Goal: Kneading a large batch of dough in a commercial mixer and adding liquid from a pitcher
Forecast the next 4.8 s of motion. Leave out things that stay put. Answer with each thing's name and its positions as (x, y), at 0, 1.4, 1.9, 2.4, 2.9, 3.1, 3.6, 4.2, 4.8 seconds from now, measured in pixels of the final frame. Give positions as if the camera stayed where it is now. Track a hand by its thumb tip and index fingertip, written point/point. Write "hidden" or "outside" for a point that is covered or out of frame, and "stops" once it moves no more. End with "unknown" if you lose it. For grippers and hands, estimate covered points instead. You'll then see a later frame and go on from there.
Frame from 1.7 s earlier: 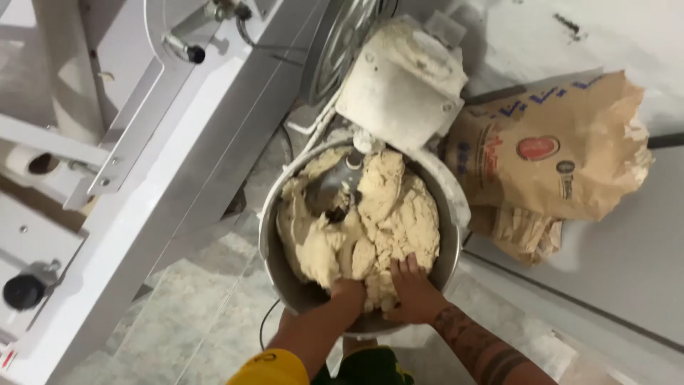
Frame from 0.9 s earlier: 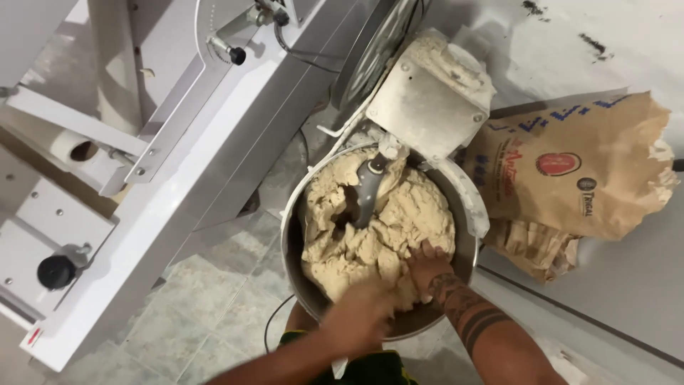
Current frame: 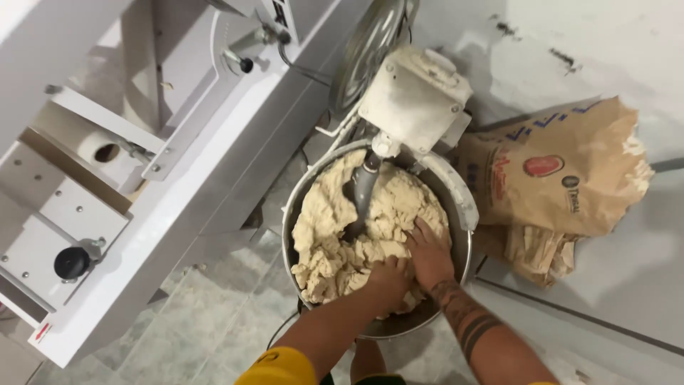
large mass of pale dough: (363, 235) (376, 235) (371, 236) (375, 240) (380, 238) (381, 235) (374, 226) (371, 228) (367, 240)
left hand: (406, 306)/(406, 270) (400, 307)/(404, 301) (416, 286)/(417, 288) (380, 291)/(398, 264) (357, 330)/(368, 295) (369, 326)/(388, 288) (390, 287)/(394, 273) (404, 291)/(408, 274) (412, 337)/(420, 309)
right hand: (415, 251)/(408, 237) (418, 297)/(409, 234) (418, 249)/(407, 225) (423, 252)/(407, 221) (399, 321)/(410, 266) (390, 325)/(402, 260) (397, 269)/(394, 243) (410, 270)/(399, 242) (362, 249)/(392, 222)

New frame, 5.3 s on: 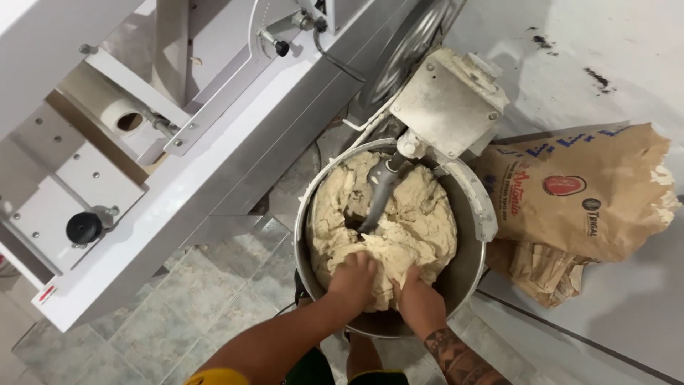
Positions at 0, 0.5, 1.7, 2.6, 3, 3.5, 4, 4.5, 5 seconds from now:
large mass of pale dough: (383, 233) (379, 232) (389, 241) (388, 240) (399, 238) (397, 234) (389, 234) (390, 235) (382, 241)
left hand: (372, 299)/(369, 265) (393, 271)/(389, 274) (340, 336)/(375, 314) (447, 299)/(437, 287) (385, 278)/(383, 234) (396, 285)/(372, 263) (390, 312)/(388, 300) (407, 292)/(394, 298) (421, 292)/(401, 293)
right hand: (391, 284)/(410, 273) (402, 255)/(415, 252) (405, 297)/(420, 250) (438, 221)/(432, 217) (420, 264)/(409, 289) (424, 244)/(422, 270) (413, 230)/(426, 260) (411, 229)/(427, 247) (407, 233)/(420, 242)

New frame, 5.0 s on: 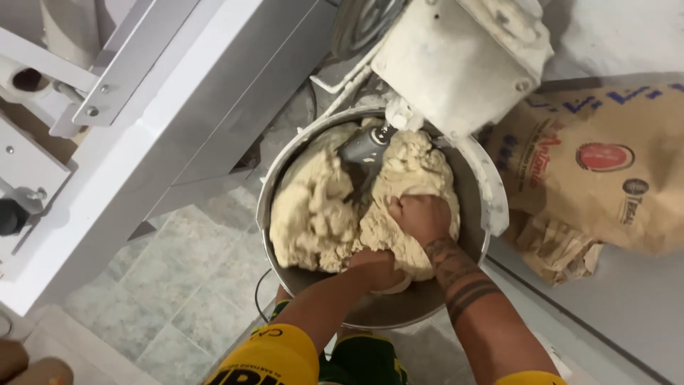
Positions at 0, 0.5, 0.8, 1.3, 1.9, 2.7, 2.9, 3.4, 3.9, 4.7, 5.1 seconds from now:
left hand: (402, 274)/(382, 269) (401, 288)/(403, 262) (350, 261)/(357, 225) (343, 264)/(331, 245) (353, 292)/(323, 260) (348, 278)/(343, 280) (355, 275)/(340, 277) (388, 280)/(355, 256) (377, 276)/(380, 261) (331, 319)/(318, 250) (352, 306)/(342, 246)
right hand: (393, 205)/(408, 216) (404, 222)/(405, 215) (425, 193)/(414, 190) (359, 271)/(382, 236) (343, 308)/(391, 248) (381, 252)/(392, 222) (392, 236)/(392, 222) (395, 223)/(397, 210) (403, 244)/(401, 203) (379, 306)/(402, 249) (401, 276)/(408, 233)

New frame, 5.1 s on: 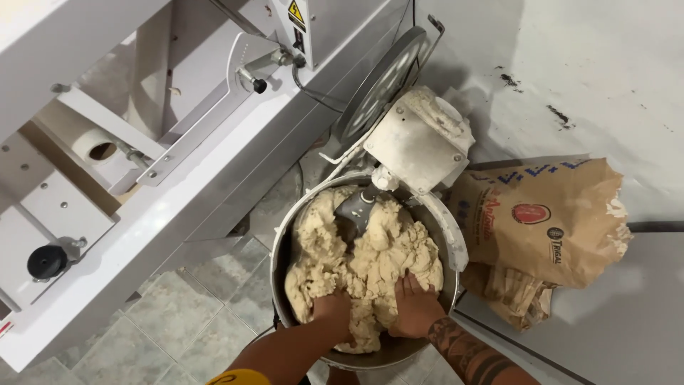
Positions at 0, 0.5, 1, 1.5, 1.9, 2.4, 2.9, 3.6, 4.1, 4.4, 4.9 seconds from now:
left hand: (355, 349)/(343, 296) (353, 321)/(348, 318) (381, 341)/(364, 311) (340, 335)/(323, 294) (352, 342)/(338, 310) (366, 316)/(354, 314) (390, 317)/(363, 306) (390, 335)/(376, 306) (357, 280)/(362, 252) (339, 285)/(331, 270) (330, 306)/(323, 293)
right hand: (396, 315)/(398, 280) (390, 308)/(395, 263) (408, 283)/(397, 254) (383, 289)/(392, 256) (368, 356)/(379, 297) (387, 312)/(384, 287) (402, 290)/(397, 284) (395, 299)/(391, 275) (367, 297)/(369, 324) (364, 280)/(369, 313) (375, 264)/(376, 278)

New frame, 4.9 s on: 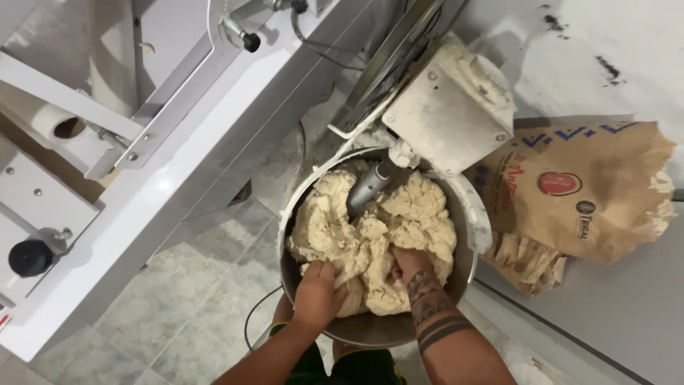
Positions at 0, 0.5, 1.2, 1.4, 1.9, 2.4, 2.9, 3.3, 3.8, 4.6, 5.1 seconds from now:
large mass of pale dough: (372, 241) (367, 246) (372, 253) (376, 254) (379, 247) (381, 239) (376, 238) (370, 237) (371, 249) (366, 243) (372, 235)
left hand: (342, 289)/(335, 275) (351, 315)/(343, 299) (353, 292)/(341, 253) (366, 311)/(350, 273) (369, 288)/(346, 263) (372, 327)/(354, 287) (375, 310)/(360, 280) (375, 303)/(361, 276) (363, 283)/(375, 268) (351, 334)/(358, 286) (383, 317)/(381, 278)
right hand: (389, 244)/(390, 258) (392, 239)/(393, 256) (391, 241)/(396, 248) (395, 240)/(402, 246) (394, 280)/(387, 304) (398, 249)/(395, 278) (405, 240)/(395, 269) (392, 240)/(396, 261) (388, 232)/(401, 260) (388, 259)/(392, 287) (384, 245)/(394, 267)

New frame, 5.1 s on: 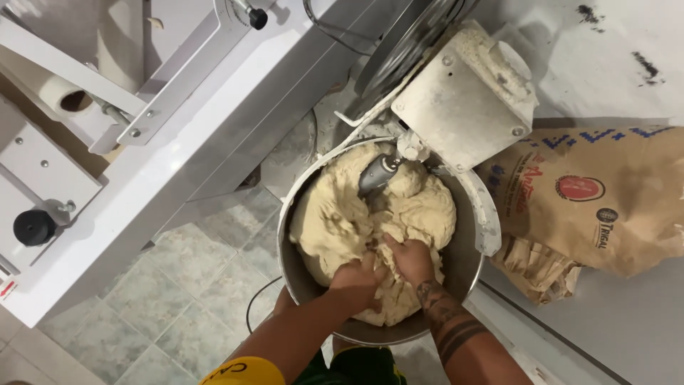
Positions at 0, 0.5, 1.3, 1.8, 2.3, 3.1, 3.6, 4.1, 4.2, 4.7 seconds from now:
large mass of pale dough: (374, 227) (371, 229) (372, 248) (372, 245) (378, 240) (380, 232) (370, 232) (367, 249) (366, 250) (377, 236)
left hand: (379, 311)/(380, 271) (391, 307)/(391, 270) (340, 262)/(330, 246) (334, 344)/(319, 287) (357, 334)/(351, 288) (408, 315)/(393, 297) (395, 314)/(393, 292) (352, 314)/(342, 270) (347, 307)/(346, 274) (358, 307)/(349, 280)
right hand: (386, 237)/(395, 261) (403, 249)/(413, 252) (395, 253)/(397, 258) (357, 293)/(392, 312) (361, 270)/(383, 290) (397, 266)/(401, 273) (389, 262)/(395, 260) (387, 296)/(398, 286) (386, 313)/(395, 289) (371, 318)/(391, 261)

